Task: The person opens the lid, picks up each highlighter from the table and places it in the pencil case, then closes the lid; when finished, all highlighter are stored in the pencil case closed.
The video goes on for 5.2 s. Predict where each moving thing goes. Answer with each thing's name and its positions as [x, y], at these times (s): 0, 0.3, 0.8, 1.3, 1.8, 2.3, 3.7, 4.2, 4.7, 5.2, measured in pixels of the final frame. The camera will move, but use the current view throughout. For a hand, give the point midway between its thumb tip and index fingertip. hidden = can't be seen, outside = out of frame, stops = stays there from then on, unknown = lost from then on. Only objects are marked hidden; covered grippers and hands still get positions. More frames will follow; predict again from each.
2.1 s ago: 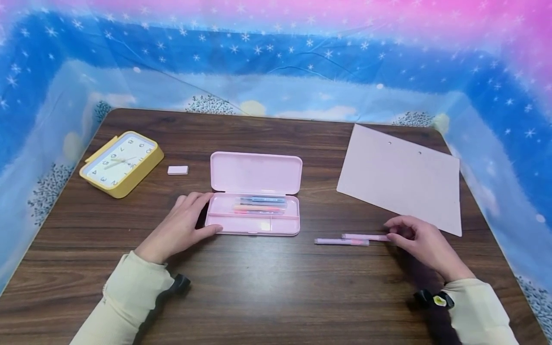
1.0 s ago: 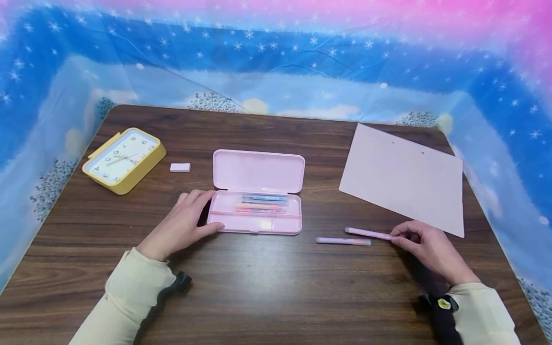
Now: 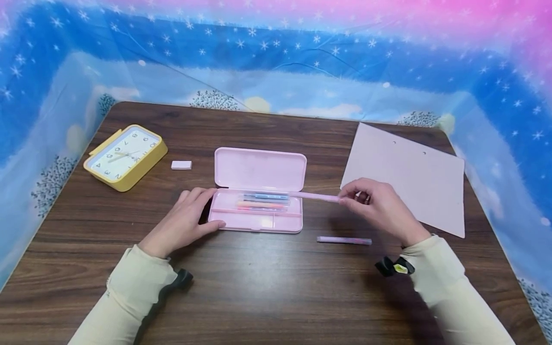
pink highlighter: [316, 196] [286, 200] [255, 210] [242, 218] [239, 223] stops
purple highlighter: [344, 241] [344, 241] [344, 241] [344, 241] [344, 241] [344, 241] [344, 241] [342, 239] [344, 234] [331, 213]
right hand: [332, 200] [304, 202] [274, 209] [263, 219] [259, 221] [275, 215] [360, 233] [357, 237] [360, 234] [349, 216]

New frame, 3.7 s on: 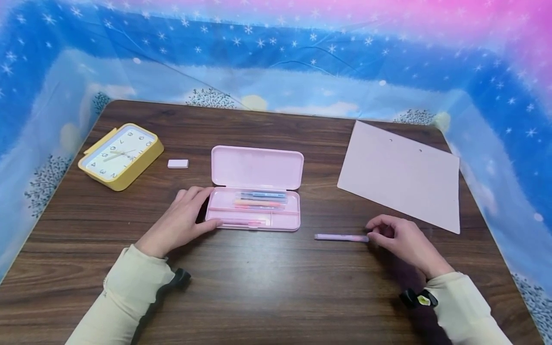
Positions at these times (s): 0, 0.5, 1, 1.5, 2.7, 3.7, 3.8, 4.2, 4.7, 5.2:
purple highlighter: [342, 238] [339, 237] [341, 232] [328, 211] [244, 211] [239, 218] stops
right hand: [357, 230] [354, 235] [357, 232] [346, 214] [267, 209] [261, 208] [266, 201] [285, 168] [292, 159] [294, 164]

